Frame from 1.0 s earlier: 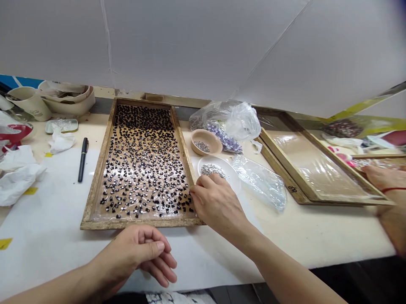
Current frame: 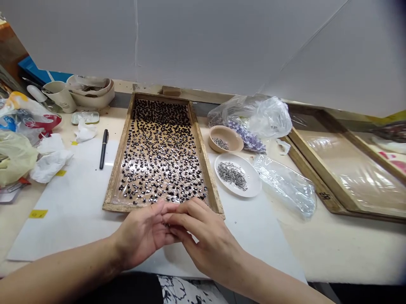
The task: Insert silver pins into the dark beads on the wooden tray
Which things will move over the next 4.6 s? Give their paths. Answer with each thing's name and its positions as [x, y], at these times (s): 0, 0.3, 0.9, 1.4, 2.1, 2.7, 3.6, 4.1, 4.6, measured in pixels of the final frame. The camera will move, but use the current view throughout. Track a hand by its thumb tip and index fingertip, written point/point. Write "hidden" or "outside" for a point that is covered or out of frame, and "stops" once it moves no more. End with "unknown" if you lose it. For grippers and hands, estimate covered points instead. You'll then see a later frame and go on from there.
left hand: [166, 197]/[191, 208] [170, 201]/[190, 218] [194, 243]/[185, 245] [196, 238]/[186, 243] [188, 233]/[186, 244] [189, 233]/[185, 244] [168, 202]/[188, 212] [165, 193]/[187, 209] [163, 194]/[187, 214]
right hand: [178, 224]/[164, 222] [179, 229]/[172, 237] [192, 242]/[189, 252] [197, 240]/[189, 247] [208, 189]/[203, 192] [201, 187]/[197, 193] [204, 203]/[193, 200] [172, 217]/[162, 218] [180, 215]/[170, 223]

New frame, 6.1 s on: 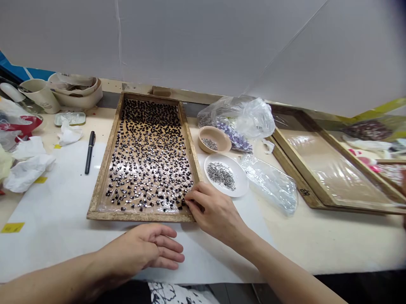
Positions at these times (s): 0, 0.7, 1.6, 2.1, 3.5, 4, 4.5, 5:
left hand: [174, 258]/[174, 236] [170, 240]/[180, 227] [179, 246]/[172, 251] [181, 250]/[177, 254] [170, 248]/[177, 246] [153, 204]/[180, 225] [180, 254]/[179, 238] [181, 258]/[180, 237]
right hand: [189, 198]/[186, 203] [195, 209]/[182, 204] [181, 243]/[175, 248] [197, 219]/[192, 222] [193, 201]/[187, 207] [163, 237]/[148, 235] [193, 205]/[186, 210] [185, 204]/[180, 210]

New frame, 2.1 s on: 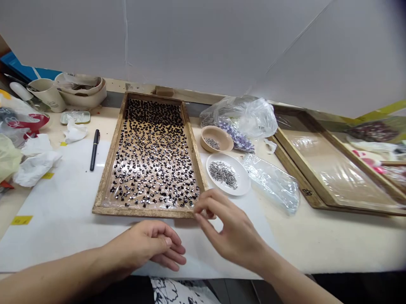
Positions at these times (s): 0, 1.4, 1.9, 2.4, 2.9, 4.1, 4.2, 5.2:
left hand: [185, 243]/[180, 248] [174, 241]/[181, 240] [157, 200]/[184, 220] [183, 247]/[182, 233] [185, 251]/[183, 232] [171, 261]/[191, 240] [181, 260]/[192, 237] [178, 245]/[179, 226]
right hand: [200, 215]/[195, 217] [196, 198]/[190, 204] [167, 231]/[152, 229] [196, 202]/[189, 206] [188, 200]/[183, 206] [170, 238]/[162, 245] [179, 237]/[169, 241] [198, 194]/[193, 197]

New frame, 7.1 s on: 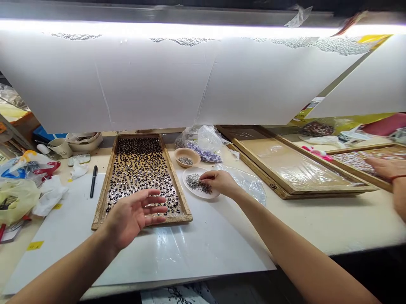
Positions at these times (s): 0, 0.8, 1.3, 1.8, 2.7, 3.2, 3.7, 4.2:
small bunch of silver pins: [202, 182] [195, 178] hidden hidden hidden [174, 246] stops
left hand: [150, 193]/[160, 192] [186, 166]/[196, 174] [166, 205]/[173, 207] [171, 214]/[167, 217] [178, 229]/[175, 235] [181, 254]/[182, 237] [182, 242]/[184, 237] [182, 232]/[185, 237]
right hand: [204, 180]/[200, 181] [198, 177]/[196, 179] [175, 205]/[164, 212] [172, 209]/[165, 209] [184, 228]/[180, 234] [189, 208]/[188, 211] [181, 202]/[177, 206] [181, 202]/[177, 205]

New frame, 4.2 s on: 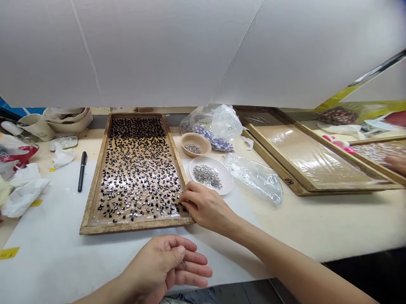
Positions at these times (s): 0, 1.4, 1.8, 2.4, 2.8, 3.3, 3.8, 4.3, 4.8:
small bunch of silver pins: [184, 263] hidden hidden [177, 251] [174, 251] [173, 251] [171, 249] [171, 252] hidden
left hand: [193, 246]/[194, 249] [192, 252]/[192, 243] [190, 253]/[192, 245] [169, 225]/[187, 232] [164, 221]/[186, 227] [161, 218]/[187, 225] [160, 215]/[184, 223] [173, 227]/[185, 228] [189, 258]/[189, 240]
right hand: [187, 200]/[182, 204] [191, 198]/[189, 203] [186, 197]/[186, 204] [192, 209]/[184, 209] [185, 243]/[171, 245] [185, 242]/[173, 245] [187, 240]/[170, 241] [196, 235]/[188, 239] [183, 206]/[179, 211]

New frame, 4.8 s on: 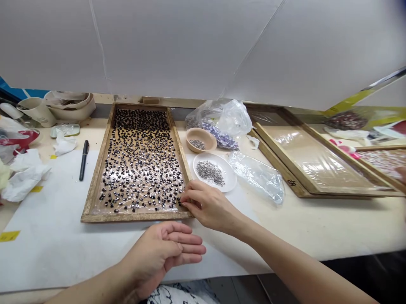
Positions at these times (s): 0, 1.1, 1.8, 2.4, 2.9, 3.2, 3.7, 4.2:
small bunch of silver pins: hidden [173, 241] [172, 240] [173, 243] [173, 245] [173, 245] [173, 245] [171, 250]
left hand: [191, 250]/[191, 233] [167, 212]/[192, 219] [167, 210]/[190, 217] [169, 214]/[189, 222] [172, 219]/[189, 225] [172, 220]/[189, 227] [172, 219]/[187, 225] [172, 221]/[187, 229]
right hand: [186, 199]/[182, 205] [186, 237]/[173, 240] [188, 230]/[175, 232] [198, 213]/[191, 217] [193, 200]/[188, 206] [192, 200]/[188, 206] [192, 200]/[186, 206] [212, 200]/[200, 201]

